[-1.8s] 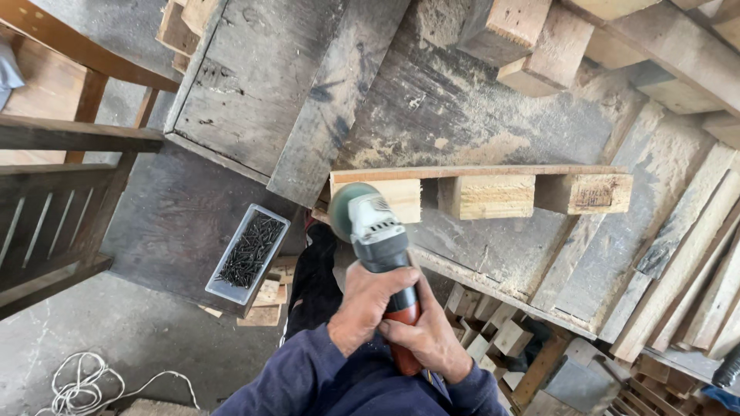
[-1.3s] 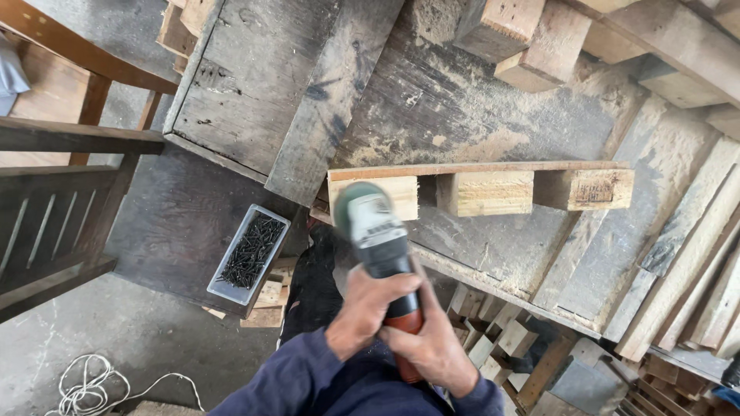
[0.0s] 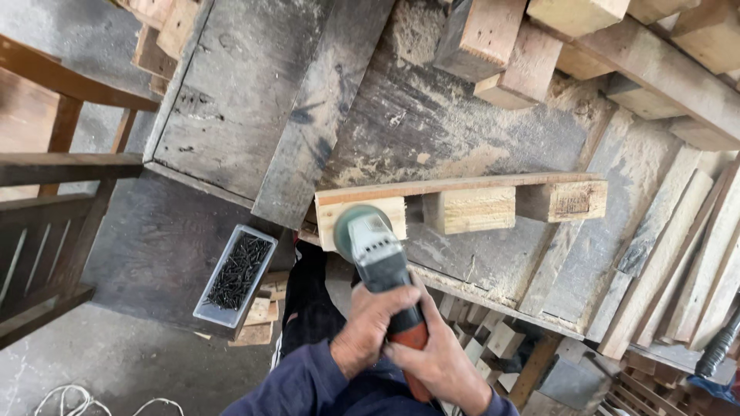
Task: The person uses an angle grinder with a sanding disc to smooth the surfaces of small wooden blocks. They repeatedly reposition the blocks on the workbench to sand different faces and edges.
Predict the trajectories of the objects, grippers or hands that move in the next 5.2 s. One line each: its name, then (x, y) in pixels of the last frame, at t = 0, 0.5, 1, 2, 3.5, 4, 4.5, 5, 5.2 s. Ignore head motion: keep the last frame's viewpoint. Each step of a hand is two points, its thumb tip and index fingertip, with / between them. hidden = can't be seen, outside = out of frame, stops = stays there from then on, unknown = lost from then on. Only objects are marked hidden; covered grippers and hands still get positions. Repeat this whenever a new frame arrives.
angle grinder with sanding disc: (385, 274) (424, 277) (472, 258) (481, 258) (506, 251) (510, 238) (530, 237) (514, 249) (487, 260)
left hand: (411, 293)/(410, 284) (454, 297)/(452, 290) (506, 282)/(499, 276) (518, 276)/(507, 267) (540, 267)/(532, 257) (542, 251)/(533, 242) (563, 253)/(554, 244) (549, 264)/(539, 255) (519, 271)/(512, 263)
right hand: (390, 350)/(410, 276) (425, 347)/(440, 290) (476, 331)/(490, 273) (494, 325)/(507, 255) (526, 318)/(525, 249) (531, 302)/(534, 229) (547, 302)/(552, 230) (538, 314)/(539, 241) (516, 323)/(508, 248)

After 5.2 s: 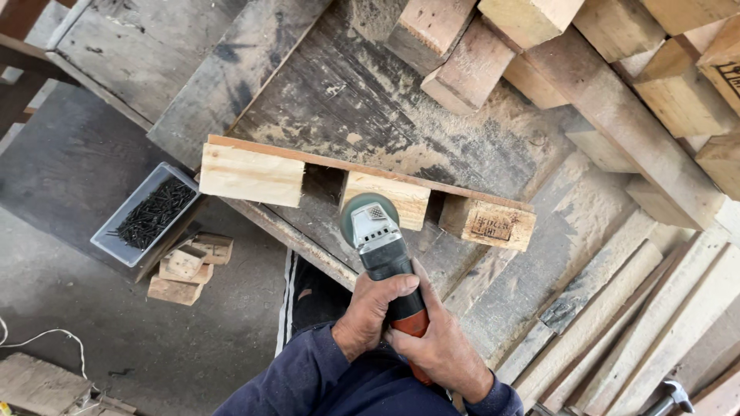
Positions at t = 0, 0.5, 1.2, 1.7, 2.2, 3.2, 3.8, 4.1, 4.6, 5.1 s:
angle grinder with sanding disc: (386, 261) (391, 274) (430, 285) (408, 271) (408, 263) (392, 249) (429, 258) (441, 262) (440, 264) (407, 264)
left hand: (410, 280)/(411, 273) (418, 294)/(417, 285) (455, 307)/(452, 295) (434, 299)/(431, 286) (431, 284)/(429, 273) (413, 274)/(416, 266) (450, 284)/(449, 275) (464, 287)/(462, 279) (461, 293)/(459, 284) (430, 285)/(431, 277)
right hand: (391, 334)/(416, 257) (397, 343)/(419, 270) (433, 348)/(454, 279) (405, 344)/(441, 272) (404, 332)/(441, 261) (386, 325)/(425, 252) (420, 330)/(459, 262) (430, 330)/(470, 265) (419, 332)/(463, 274) (395, 334)/(431, 277)

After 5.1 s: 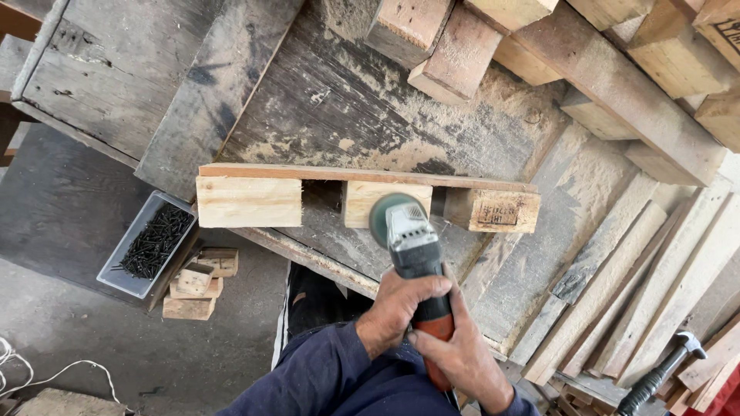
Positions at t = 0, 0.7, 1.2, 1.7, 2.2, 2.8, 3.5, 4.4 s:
angle grinder with sanding disc: (416, 262) (440, 266) (445, 271) (435, 256) (408, 260) (394, 250) (385, 253) (462, 295)
left hand: (442, 282)/(442, 273) (468, 294)/(464, 285) (475, 295)/(469, 284) (464, 282)/(461, 274) (437, 278)/(436, 269) (421, 281)/(420, 272) (415, 282)/(411, 271) (488, 322)/(484, 313)
right hand: (414, 334)/(442, 271) (429, 334)/(455, 288) (434, 337)/(458, 294) (432, 328)/(454, 274) (410, 330)/(433, 265) (401, 332)/(421, 266) (402, 334)/(417, 258) (451, 362)/(477, 301)

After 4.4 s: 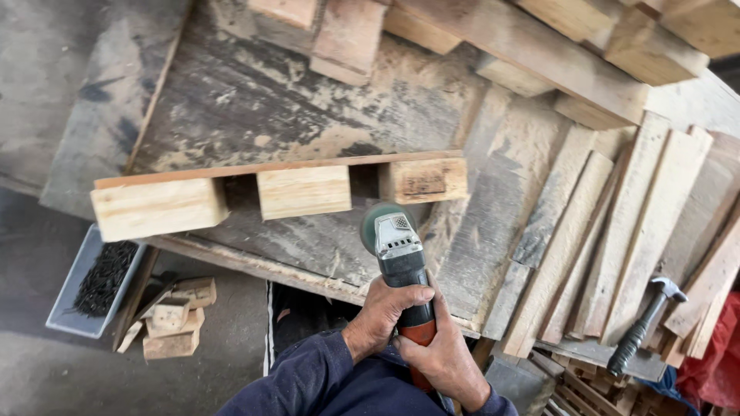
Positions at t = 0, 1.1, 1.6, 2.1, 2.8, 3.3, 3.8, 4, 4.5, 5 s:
angle grinder with sanding disc: (404, 272) (453, 228) (518, 221) (490, 243) (414, 262) (427, 261) (449, 257) (456, 257) (465, 258) (449, 263)
left hand: (427, 292)/(428, 286) (465, 253)/(453, 243) (418, 212)/(412, 147) (440, 233)/(410, 160) (445, 283)/(439, 277) (458, 282)/(451, 276) (479, 278)/(469, 268) (486, 278)/(478, 269) (495, 279)/(487, 274) (479, 286)/(469, 279)
right hand: (400, 341)/(425, 277) (434, 285)/(467, 234) (482, 256)/(518, 226) (462, 279)/(500, 240) (411, 325)/(428, 287) (424, 318)/(446, 266) (441, 313)/(469, 260) (445, 310)/(472, 260) (453, 309)/(472, 274) (442, 320)/(463, 275)

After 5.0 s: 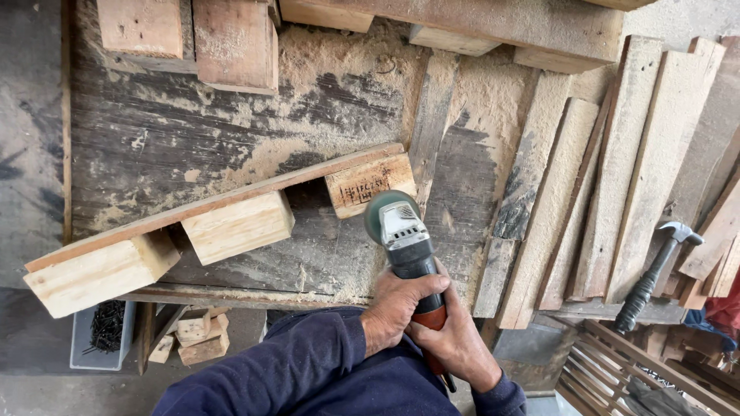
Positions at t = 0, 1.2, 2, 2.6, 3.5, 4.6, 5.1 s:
angle grinder with sanding disc: (412, 260) (413, 255) (387, 240) (373, 243) (414, 232) (440, 232) (460, 232)
left hand: (442, 283)/(436, 273) (444, 273)/(436, 262) (418, 253)/(416, 247) (405, 252)/(401, 247) (444, 243)/(442, 238) (469, 242)/(465, 236) (488, 249)/(483, 245)
right hand: (408, 323)/(433, 267) (412, 318)/(440, 264) (396, 301)/(412, 243) (391, 303)/(403, 239) (420, 289)/(444, 230) (444, 290)/(463, 247) (451, 291)/(481, 241)

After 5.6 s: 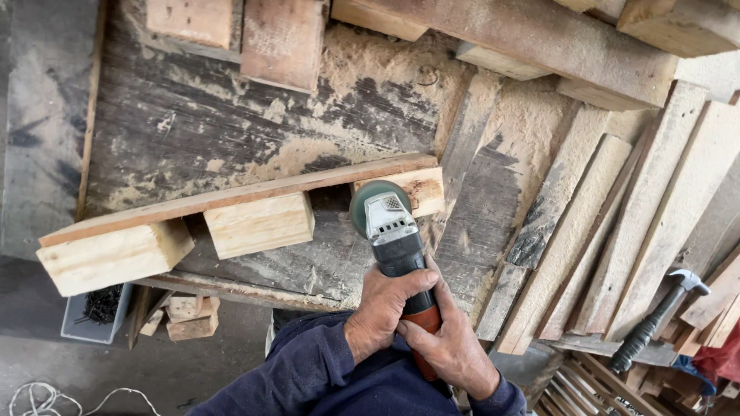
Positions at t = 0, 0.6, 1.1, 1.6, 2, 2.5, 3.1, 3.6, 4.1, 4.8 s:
angle grinder with sanding disc: (400, 257) (401, 272) (400, 266) (405, 265) (405, 276) (417, 274) (428, 272) (431, 276) (415, 264) (444, 265)
left hand: (431, 277)/(427, 269) (435, 288)/(427, 275) (433, 286)/(428, 276) (439, 293)/(431, 281) (435, 299)/(429, 287) (448, 299)/(442, 284) (459, 302)/(453, 288) (465, 297)/(457, 282) (448, 279)/(446, 270) (477, 284)/(473, 273)
right hand: (404, 325)/(429, 267) (406, 335)/(425, 273) (404, 327)/(424, 277) (413, 336)/(427, 288) (411, 340)/(429, 289) (421, 336)/(441, 289) (429, 339)/(448, 293) (431, 336)/(450, 286) (429, 322)/(446, 253) (451, 325)/(471, 264)

